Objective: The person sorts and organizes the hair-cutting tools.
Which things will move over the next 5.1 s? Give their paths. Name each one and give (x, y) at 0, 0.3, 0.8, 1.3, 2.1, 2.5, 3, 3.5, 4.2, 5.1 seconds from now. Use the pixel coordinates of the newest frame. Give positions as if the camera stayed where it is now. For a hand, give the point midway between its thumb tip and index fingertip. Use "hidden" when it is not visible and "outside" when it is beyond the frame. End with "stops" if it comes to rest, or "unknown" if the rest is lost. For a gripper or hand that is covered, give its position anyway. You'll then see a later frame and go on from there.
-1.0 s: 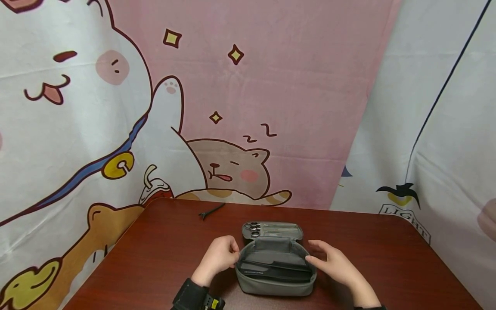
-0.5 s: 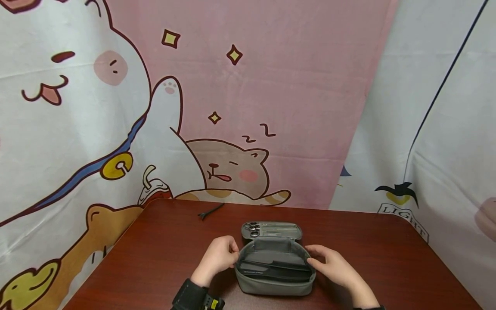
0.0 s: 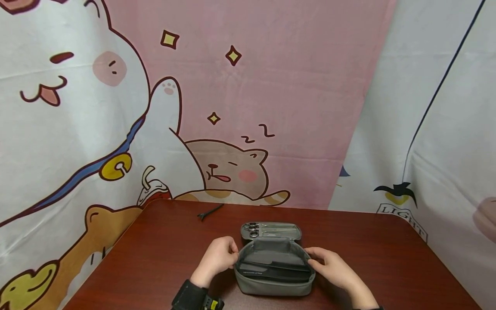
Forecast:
black hair clip: (210, 212) (210, 212) (210, 212) (210, 212) (216, 208) (215, 209) (216, 215) (220, 218) (246, 219) (277, 249)
left hand: (239, 257) (239, 252) (231, 232) (220, 216) (211, 216) (210, 219) (208, 223) (214, 225) (240, 226) (272, 253)
right hand: (307, 258) (307, 258) (306, 258) (307, 258) (307, 258) (307, 258) (307, 258) (307, 258) (308, 247) (287, 250)

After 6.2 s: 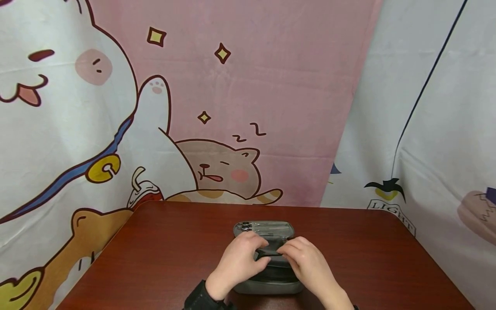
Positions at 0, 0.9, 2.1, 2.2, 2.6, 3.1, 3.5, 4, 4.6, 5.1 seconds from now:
black hair clip: (270, 253) (278, 249) (271, 246) (268, 247) (267, 251) (264, 253) (261, 253) (261, 259) stops
left hand: (272, 255) (246, 244) (238, 250) stops
right hand: (284, 257) (291, 252) (282, 247) (280, 247) (278, 249) (275, 250) (272, 250) (269, 250) (271, 244) (281, 237)

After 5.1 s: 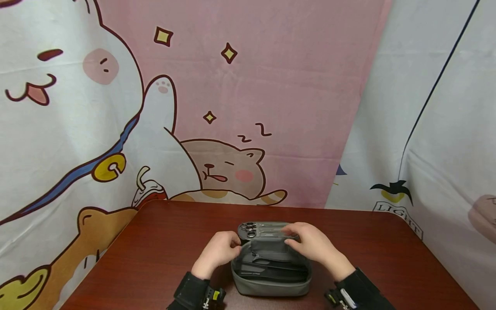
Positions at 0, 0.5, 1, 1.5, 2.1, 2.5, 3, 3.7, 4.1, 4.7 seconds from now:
left hand: (243, 249) (239, 241) (237, 236) (237, 236) (238, 231) (242, 231) (242, 231) (241, 220) (240, 211) (242, 210)
right hand: (286, 238) (299, 232) (305, 234) (306, 235) (301, 233) (299, 233) (299, 233) (300, 223) (302, 218) (304, 214)

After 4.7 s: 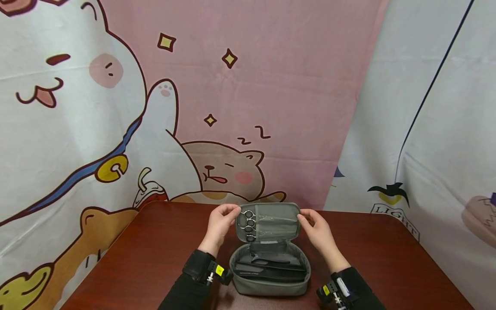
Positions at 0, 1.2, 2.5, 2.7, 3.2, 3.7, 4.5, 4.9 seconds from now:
left hand: (242, 210) (242, 240) (240, 273) (240, 275) (240, 277) (240, 278) (263, 267) (270, 264)
right hand: (302, 215) (307, 238) (309, 271) (309, 272) (309, 275) (309, 276) (305, 263) (307, 252)

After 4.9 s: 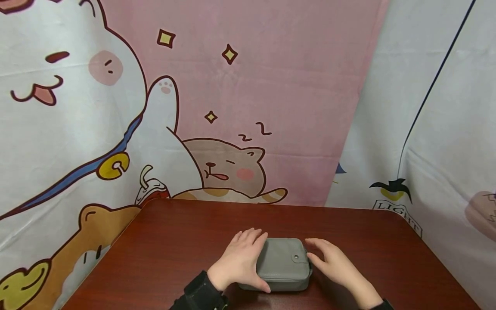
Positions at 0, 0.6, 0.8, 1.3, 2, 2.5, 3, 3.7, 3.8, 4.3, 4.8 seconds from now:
grey zippered tool case: (273, 263) (273, 264) (273, 264) (271, 261) (267, 252) (266, 248) stops
left hand: (272, 261) (276, 263) (276, 263) (274, 260) (267, 247) (265, 242) stops
right hand: (309, 248) (307, 254) (308, 254) (307, 254) (300, 251) (296, 253) (296, 253) (299, 237) (296, 236) (288, 238) (290, 241)

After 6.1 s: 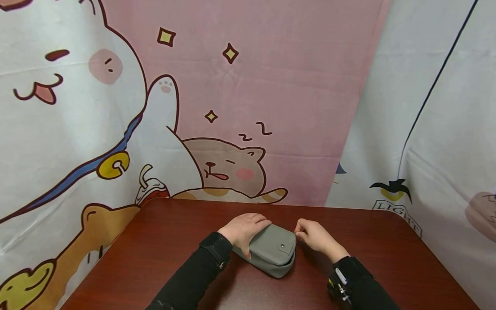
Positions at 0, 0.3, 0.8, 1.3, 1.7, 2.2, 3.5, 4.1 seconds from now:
grey zippered tool case: (265, 248) (265, 248) (265, 248) (264, 249) (265, 249) (264, 248) (265, 245) (267, 238)
right hand: (300, 236) (302, 237) (305, 242) (307, 246) (307, 251) (306, 253) (305, 258) (309, 241)

